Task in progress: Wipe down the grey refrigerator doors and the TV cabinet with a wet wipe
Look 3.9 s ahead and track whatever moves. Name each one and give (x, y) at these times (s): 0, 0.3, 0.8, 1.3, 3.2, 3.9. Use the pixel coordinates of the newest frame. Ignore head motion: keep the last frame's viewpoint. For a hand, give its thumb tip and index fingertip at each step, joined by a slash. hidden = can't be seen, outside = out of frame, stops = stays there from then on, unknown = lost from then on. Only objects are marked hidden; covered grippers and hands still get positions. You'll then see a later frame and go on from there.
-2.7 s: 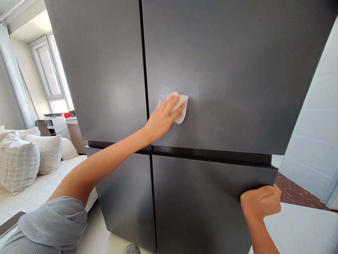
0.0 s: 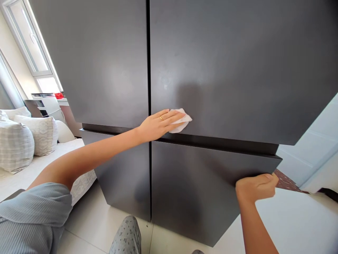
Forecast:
white wet wipe: (178, 120) (161, 38) (160, 122) (132, 87) (104, 116) (146, 120)
left hand: (167, 125)/(186, 121) (152, 58)/(167, 36) (150, 122)/(164, 121) (125, 99)/(136, 87) (111, 122)/(106, 108) (150, 131)/(152, 116)
right hand: (267, 176)/(260, 169) (267, 177)/(261, 169) (267, 176)/(261, 169) (270, 173)/(266, 178) (273, 172)/(268, 178) (270, 177)/(266, 176)

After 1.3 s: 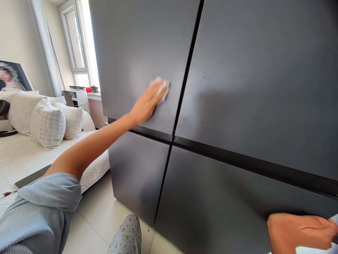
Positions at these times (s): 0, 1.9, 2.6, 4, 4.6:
white wet wipe: (161, 90) (129, 114) (171, 124) (189, 161) (219, 111)
left hand: (153, 100)/(166, 89) (135, 121)/(132, 107) (172, 135)/(178, 121) (185, 167)/(185, 156) (155, 145)/(158, 139)

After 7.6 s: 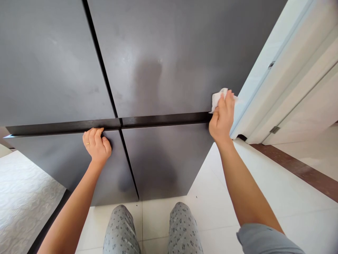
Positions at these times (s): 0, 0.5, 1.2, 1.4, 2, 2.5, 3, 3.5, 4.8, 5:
white wet wipe: (222, 100) (214, 98) (173, 103) (229, 82) (132, 73) (135, 107) (139, 94) (121, 90) (68, 78) (70, 110)
left hand: (103, 138)/(102, 128) (104, 138)/(102, 128) (105, 139)/(103, 127) (106, 139)/(104, 128) (108, 139)/(107, 128) stops
right hand: (219, 109)/(218, 94) (207, 106)/(215, 88) (177, 110)/(167, 97) (225, 93)/(230, 76) (137, 76)/(119, 66) (136, 115)/(121, 110) (140, 100)/(129, 93) (120, 101)/(111, 90) (68, 85)/(59, 83) (78, 107)/(63, 108)

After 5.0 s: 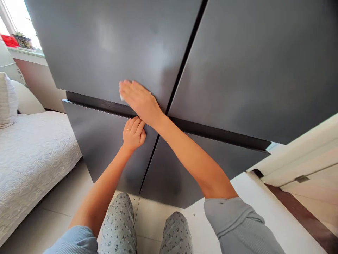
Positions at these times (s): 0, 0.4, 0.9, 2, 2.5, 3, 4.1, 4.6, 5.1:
white wet wipe: (125, 92) (170, 126) (254, 147) (176, 121) (243, 141) (201, 131) (169, 125) (253, 145) (234, 139)
left hand: (142, 129)/(145, 119) (140, 129)/(143, 118) (140, 129)/(139, 117) stops
right hand: (133, 92)/(119, 88) (177, 131)/(165, 124) (256, 153)/(245, 141) (176, 124)/(175, 120) (249, 140)/(238, 140) (203, 131)/(198, 132) (169, 131)/(162, 121) (255, 153)/(245, 141) (241, 148)/(230, 138)

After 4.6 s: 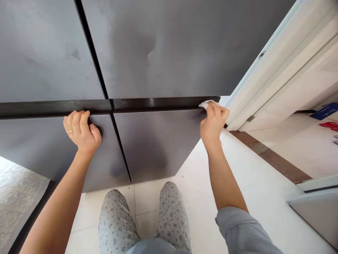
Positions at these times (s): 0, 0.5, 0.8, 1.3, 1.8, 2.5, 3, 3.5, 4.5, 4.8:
white wet wipe: (208, 105) (191, 105) (156, 106) (128, 110) (134, 122) (66, 106) (99, 105) outside (49, 108) (88, 107)
left hand: (92, 126)/(87, 111) (95, 126)/(90, 111) (95, 126)/(90, 112) (97, 126)/(94, 112) (98, 129)/(95, 113) (67, 112)/(73, 106) (100, 112)/(101, 103) outside (55, 110)/(58, 121) (96, 108)/(94, 119)
right hand: (210, 112)/(201, 104) (198, 111)/(189, 105) (163, 111)/(151, 107) (129, 108)/(123, 103) (134, 123)/(131, 114) (141, 118)/(144, 107) (141, 119)/(143, 107) stops

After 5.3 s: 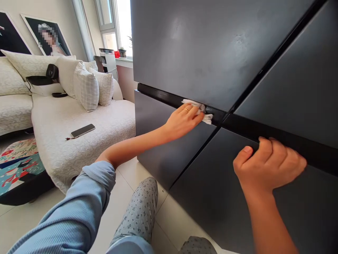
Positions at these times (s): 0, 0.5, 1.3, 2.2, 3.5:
white wet wipe: (198, 111) (133, 84) (222, 126) (277, 154) (198, 151)
left hand: (191, 115)/(197, 114) (136, 88)/(138, 90) (211, 135)/(227, 129) (211, 154)/(223, 139) (158, 158)/(160, 150)
right hand: (245, 150)/(262, 136) (246, 151)/(262, 137) (243, 147)/(255, 136) (250, 163)/(258, 148) (197, 162)/(189, 154)

